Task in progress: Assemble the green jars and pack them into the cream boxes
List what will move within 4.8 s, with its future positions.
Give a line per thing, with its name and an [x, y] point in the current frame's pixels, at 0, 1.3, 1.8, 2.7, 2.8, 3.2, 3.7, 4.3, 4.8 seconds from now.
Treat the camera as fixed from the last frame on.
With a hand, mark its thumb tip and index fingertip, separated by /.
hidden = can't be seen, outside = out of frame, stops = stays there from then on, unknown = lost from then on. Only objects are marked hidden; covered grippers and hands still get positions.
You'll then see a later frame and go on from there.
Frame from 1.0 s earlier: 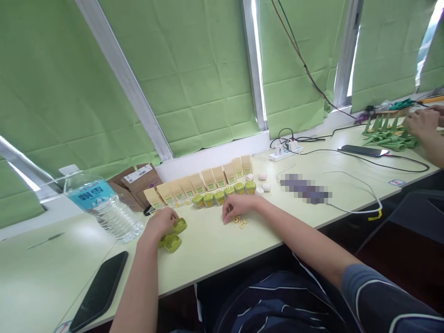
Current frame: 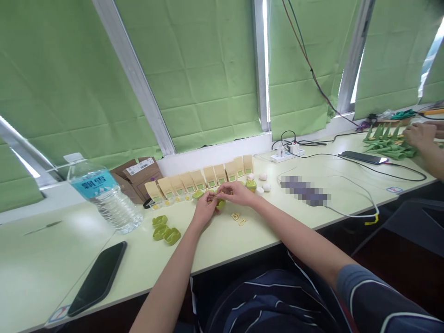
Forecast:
green plastic jar piece: [220, 203] [216, 199] [218, 199] [221, 197] [221, 197] [221, 198] [220, 201] [218, 196] [218, 194]
left hand: [222, 194]/[219, 198] [216, 196]/[218, 190] [217, 196]/[218, 189] [220, 199]/[221, 190] [221, 200]/[221, 190] [222, 201]/[221, 191] [220, 197]/[220, 192] [216, 195]/[218, 189] [216, 196]/[216, 189]
right hand: [218, 196]/[219, 196] [221, 198]/[219, 195] [221, 197]/[220, 196] [224, 198]/[223, 201] [224, 198]/[223, 201] [223, 200]/[223, 203] [221, 199]/[219, 201] [220, 191]/[221, 187] [219, 197]/[218, 191]

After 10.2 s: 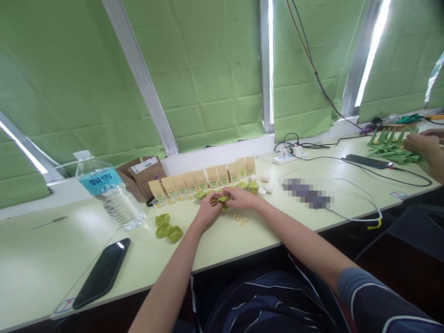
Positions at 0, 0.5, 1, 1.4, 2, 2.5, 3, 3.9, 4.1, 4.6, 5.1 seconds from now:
small white round insert: [265, 179] [265, 179] [265, 179] [265, 179] hidden hidden [262, 172] [227, 187] stops
left hand: [225, 204]/[224, 197] [225, 202]/[223, 198] [226, 204]/[224, 192] [224, 202]/[220, 189] [227, 202]/[223, 191] [228, 203]/[223, 191] [228, 204]/[224, 192] [227, 202]/[224, 190] stops
right hand: [226, 203]/[226, 200] [226, 203]/[226, 200] [226, 195]/[226, 191] [229, 184]/[229, 187] [254, 177]/[254, 172] [262, 180]/[263, 173] [263, 176]/[260, 169] [228, 189]/[228, 184] [228, 190]/[227, 185] [227, 191]/[229, 187] [226, 193]/[227, 189]

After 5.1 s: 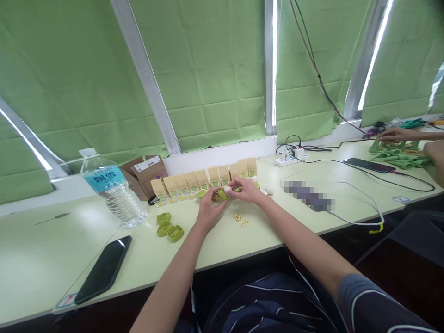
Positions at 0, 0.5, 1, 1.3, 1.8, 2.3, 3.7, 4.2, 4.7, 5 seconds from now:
green plastic jar piece: [221, 194] [221, 195] [220, 195] [219, 196] hidden hidden hidden [219, 202] [220, 203] hidden
small white round insert: [228, 190] [227, 191] [226, 190] [225, 192] [225, 196] stops
left hand: [227, 200]/[223, 189] [226, 201]/[222, 189] [227, 201]/[221, 189] [222, 196]/[223, 188] [220, 194]/[222, 192] stops
right hand: [227, 193]/[229, 189] [227, 195]/[226, 191] [227, 194]/[222, 189] [226, 197]/[222, 188] [225, 200]/[220, 192] [222, 201]/[221, 193] [223, 201]/[223, 197] stops

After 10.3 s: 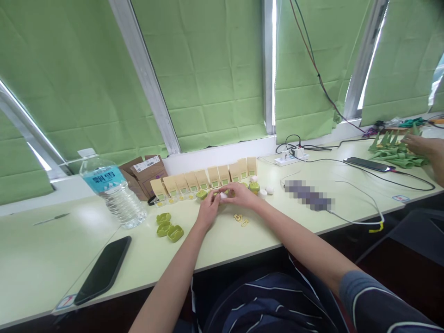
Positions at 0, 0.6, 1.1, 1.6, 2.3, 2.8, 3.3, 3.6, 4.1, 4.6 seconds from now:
small white round insert: [223, 195] [224, 194] [222, 192] [224, 192] [224, 187] [223, 189] [228, 184] [231, 189] [232, 195] [233, 194]
right hand: [220, 201]/[218, 191] [221, 202]/[220, 193] [219, 197]/[218, 192] [222, 196]/[223, 192] [223, 190]/[223, 188] [222, 192]/[220, 188] [227, 188]/[227, 182] [226, 193]/[226, 193] [225, 199]/[230, 201] [226, 197]/[230, 200]

